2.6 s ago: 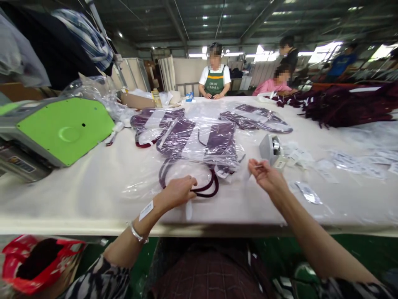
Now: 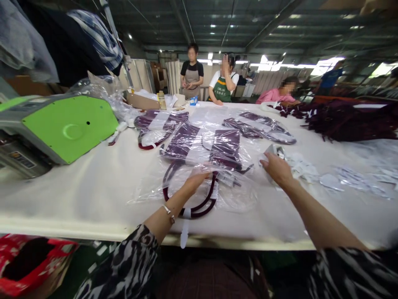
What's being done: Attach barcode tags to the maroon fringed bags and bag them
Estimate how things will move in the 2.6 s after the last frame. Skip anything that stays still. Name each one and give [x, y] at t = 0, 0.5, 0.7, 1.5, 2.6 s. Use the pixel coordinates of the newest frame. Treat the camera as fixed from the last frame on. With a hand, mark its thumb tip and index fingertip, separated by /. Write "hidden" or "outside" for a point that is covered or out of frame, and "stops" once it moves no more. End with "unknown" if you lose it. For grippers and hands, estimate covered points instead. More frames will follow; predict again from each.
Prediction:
left hand: [213, 172]/[214, 171] [219, 158]/[222, 161] [215, 161]/[220, 166] [217, 185]/[217, 186] [210, 141]/[213, 143]
right hand: [261, 161]/[263, 158] [219, 188]/[214, 187] [221, 179]/[218, 174] [228, 201]/[217, 183] [223, 151]/[219, 165]

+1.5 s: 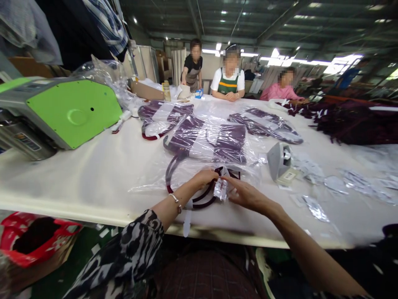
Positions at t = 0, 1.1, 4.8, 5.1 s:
clear plastic packaging bag: [204, 156] [205, 147] [203, 145] [201, 145]
left hand: [220, 178]/[220, 179] [218, 133]/[220, 135] [151, 187]/[149, 180] [173, 197]/[180, 186]
right hand: [231, 195]/[220, 176] [230, 144]/[224, 159] unknown

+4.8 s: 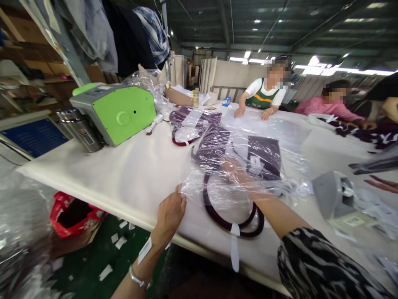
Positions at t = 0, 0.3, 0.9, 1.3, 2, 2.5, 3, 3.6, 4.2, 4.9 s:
maroon handbag with loop handles: hidden hidden [247, 151] [238, 159] [242, 163] [243, 163] [243, 160] [244, 162] [240, 162] [238, 163]
clear plastic packaging bag: [239, 162] [240, 163] [249, 162] [237, 170] [234, 183] [230, 186] [233, 184] [231, 189] [234, 186] [233, 190]
white barcode sticker: [144, 251] [151, 258] [167, 240] [127, 262] [179, 251] [169, 238] [177, 232] [178, 244] [180, 256] hidden
left hand: [181, 198]/[179, 190] [205, 216]/[213, 206] [216, 220]/[215, 221] [197, 237]/[196, 234] [249, 281]/[250, 245] [223, 224]/[220, 222] [230, 218]/[232, 220] [245, 226]/[248, 223] [233, 225]/[232, 205] [153, 222]/[160, 212]

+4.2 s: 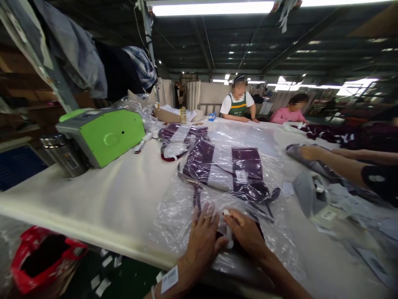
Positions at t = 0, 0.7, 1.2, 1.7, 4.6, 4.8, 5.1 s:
clear plastic packaging bag: [223, 195] [221, 199] [220, 205] [224, 197] stops
white barcode sticker: [169, 279] hidden hidden hidden [148, 234] [176, 220] [192, 216]
left hand: [222, 235]/[220, 214] [139, 244]/[147, 231] unknown
right hand: [224, 217]/[226, 225] [231, 203]/[232, 202] [292, 274]/[288, 254] unknown

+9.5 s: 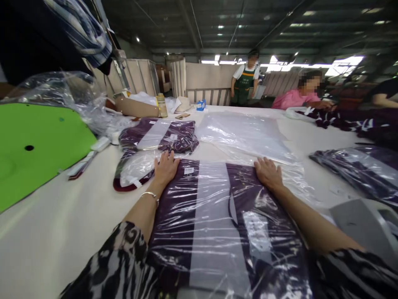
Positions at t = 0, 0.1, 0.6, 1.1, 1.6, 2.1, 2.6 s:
clear plastic packaging bag: [216, 245] [216, 245] [216, 245] [216, 245] [220, 253] [216, 267] [209, 274]
left hand: [177, 159]/[172, 151] [179, 160]/[173, 151] [168, 244]/[169, 211] unknown
right hand: [256, 161]/[258, 158] [254, 161]/[259, 156] [265, 245]/[259, 216] outside unknown

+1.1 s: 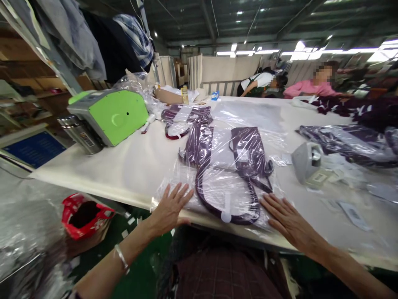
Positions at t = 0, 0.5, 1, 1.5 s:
left hand: [190, 223]/[193, 193] [170, 172]/[169, 172] [169, 158]/[164, 156] [182, 150]/[175, 152]

